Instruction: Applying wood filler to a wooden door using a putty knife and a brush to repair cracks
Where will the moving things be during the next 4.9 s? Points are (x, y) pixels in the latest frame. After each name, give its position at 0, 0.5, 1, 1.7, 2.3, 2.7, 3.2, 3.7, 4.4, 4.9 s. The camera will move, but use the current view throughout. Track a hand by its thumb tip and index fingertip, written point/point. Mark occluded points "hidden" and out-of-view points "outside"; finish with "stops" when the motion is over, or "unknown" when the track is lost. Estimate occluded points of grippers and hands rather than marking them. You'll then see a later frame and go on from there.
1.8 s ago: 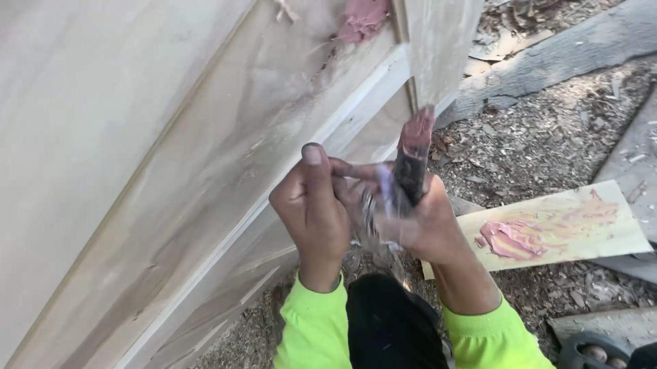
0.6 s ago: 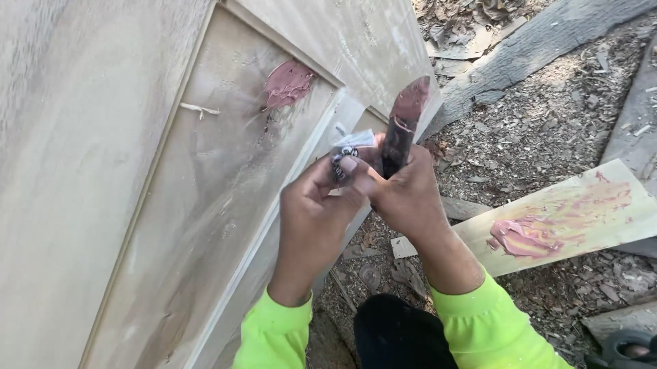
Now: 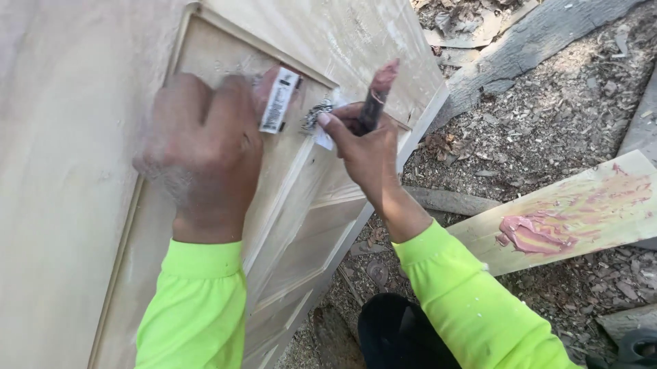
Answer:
putty knife with pink filler: (376, 98) (366, 93) (360, 97) (378, 113) (381, 172) (383, 179) (386, 182) (394, 184) (394, 186) (389, 191)
clear printed plastic bottle label: (279, 100) (272, 91) (279, 91) (277, 91) (274, 93) (275, 98) (271, 101) (265, 105) (263, 116) (268, 109)
left hand: (227, 67)/(230, 80) (299, 141)/(285, 92) (301, 140)/(275, 83) (313, 140)/(294, 83) (313, 146)/(283, 96) (307, 147)/(268, 91) (308, 154)/(283, 96) (309, 161)/(275, 103) (304, 147)/(288, 92) (307, 139)/(288, 85)
right hand: (324, 117)/(331, 118) (315, 110)/(321, 116) (315, 118)/(322, 121) (334, 129)/(338, 137) (347, 186)/(350, 193) (350, 193)/(355, 198) (354, 197)/(358, 204) (362, 198)/(366, 206) (362, 202)/(367, 208) (359, 205)/(363, 213)

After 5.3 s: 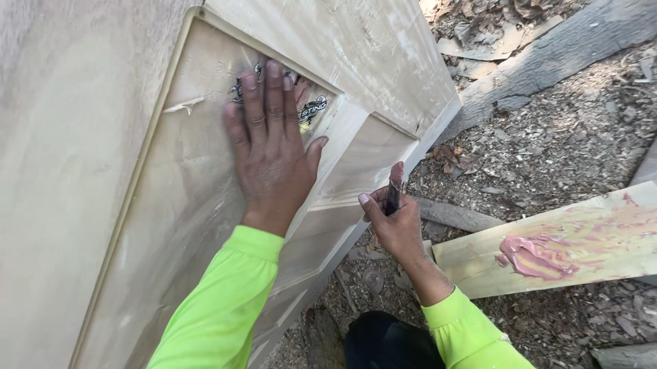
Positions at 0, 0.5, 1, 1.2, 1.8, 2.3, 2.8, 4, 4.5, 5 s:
putty knife with pink filler: (394, 188) (399, 189) (416, 186) (420, 184) (501, 218) (573, 279) (603, 221) hidden hidden outside
clear printed plastic bottle label: (281, 95) (266, 102) (261, 113) (261, 113) hidden hidden hidden hidden hidden hidden
wooden mixing board with pink filler: (552, 246) (552, 246) (552, 246) (552, 246) (552, 246) (541, 256) (511, 243) hidden outside outside
left hand: (325, 135)/(282, 76) (337, 142)/(300, 84) (319, 196)/(267, 153) (341, 265)/(332, 247) (428, 289)/(424, 293) (455, 293)/(446, 285) (442, 267)/(448, 260) unknown
right hand: (364, 201)/(367, 209) (369, 205)/(372, 212) (383, 195)/(387, 202) (403, 202)/(407, 198) (508, 242)/(512, 247) (573, 294)/(581, 296) (607, 254)/(608, 259) unknown

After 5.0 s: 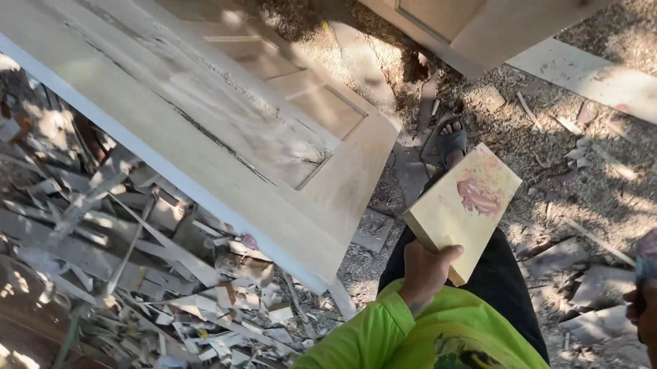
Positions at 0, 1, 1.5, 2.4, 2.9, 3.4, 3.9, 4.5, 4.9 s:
putty knife with pink filler: (647, 266) (443, 81) (310, 97) (291, 109) (284, 83) (351, 97) (226, 186) (281, 217) (225, 219)
wooden mixing board with pink filler: (465, 210) (445, 185) (460, 200) (470, 207) (477, 200) (464, 208) (445, 252) (458, 246) (449, 241)
left hand: (455, 250)/(456, 246) (449, 205)/(457, 208) (466, 216)/(474, 216) (478, 225)/(488, 225) (490, 228)/(496, 227) (494, 237)/(495, 238) (478, 274)/(487, 269) (487, 267)/(497, 261) (480, 261)/(494, 261)
right hand: (655, 272)/(630, 281) (458, 100)/(441, 100) (318, 119)/(311, 113) (298, 127)/(291, 121) (289, 109)/(285, 98) (374, 96)/(363, 100) (228, 172)/(219, 165) (272, 205)/(277, 197) (220, 200)/(222, 196)

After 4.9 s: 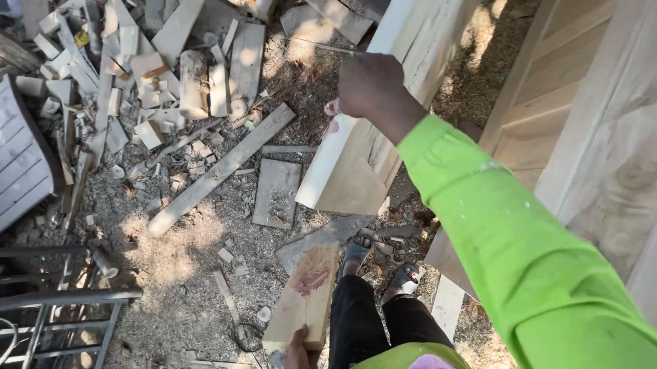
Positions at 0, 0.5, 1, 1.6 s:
putty knife with pink filler: (335, 107) (363, 117) (411, 274) (467, 301)
right hand: (356, 102)/(358, 102) (382, 120)/(383, 127) (434, 285)/(418, 271) (483, 320)/(471, 313)

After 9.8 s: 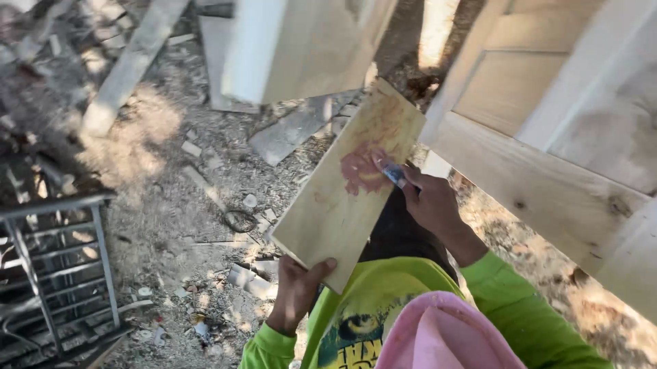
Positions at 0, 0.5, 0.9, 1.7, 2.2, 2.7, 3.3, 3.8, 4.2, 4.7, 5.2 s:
putty knife with pink filler: (394, 173) (314, 229) (306, 253) (378, 240) (307, 288) (352, 253) (392, 242) (354, 259) (314, 306) (305, 306) (347, 264)
wooden mixing board with pink filler: (351, 182) (286, 246) (280, 268) (304, 267) (305, 240) (318, 264) (328, 270) (320, 280) (322, 279) (321, 283) (312, 286)
left hand: (329, 270)/(327, 251) (280, 332)/(276, 308) (266, 348)/(264, 325) (261, 348)/(265, 327) (265, 315)/(266, 305) (281, 338)/(285, 314) (277, 351)/(284, 328) (278, 356)/(282, 333) (275, 356)/(279, 332) (276, 354)/(278, 335) (272, 362)/(277, 339)
right hand: (405, 191)/(400, 172) (329, 244)/(324, 224) (322, 267)/(314, 246) (396, 263)/(388, 240) (341, 302)/(327, 283) (367, 273)/(364, 249) (410, 262)/(403, 240) (371, 279)/(365, 256) (345, 310)/(330, 292) (345, 301)/(321, 288) (367, 283)/(360, 259)

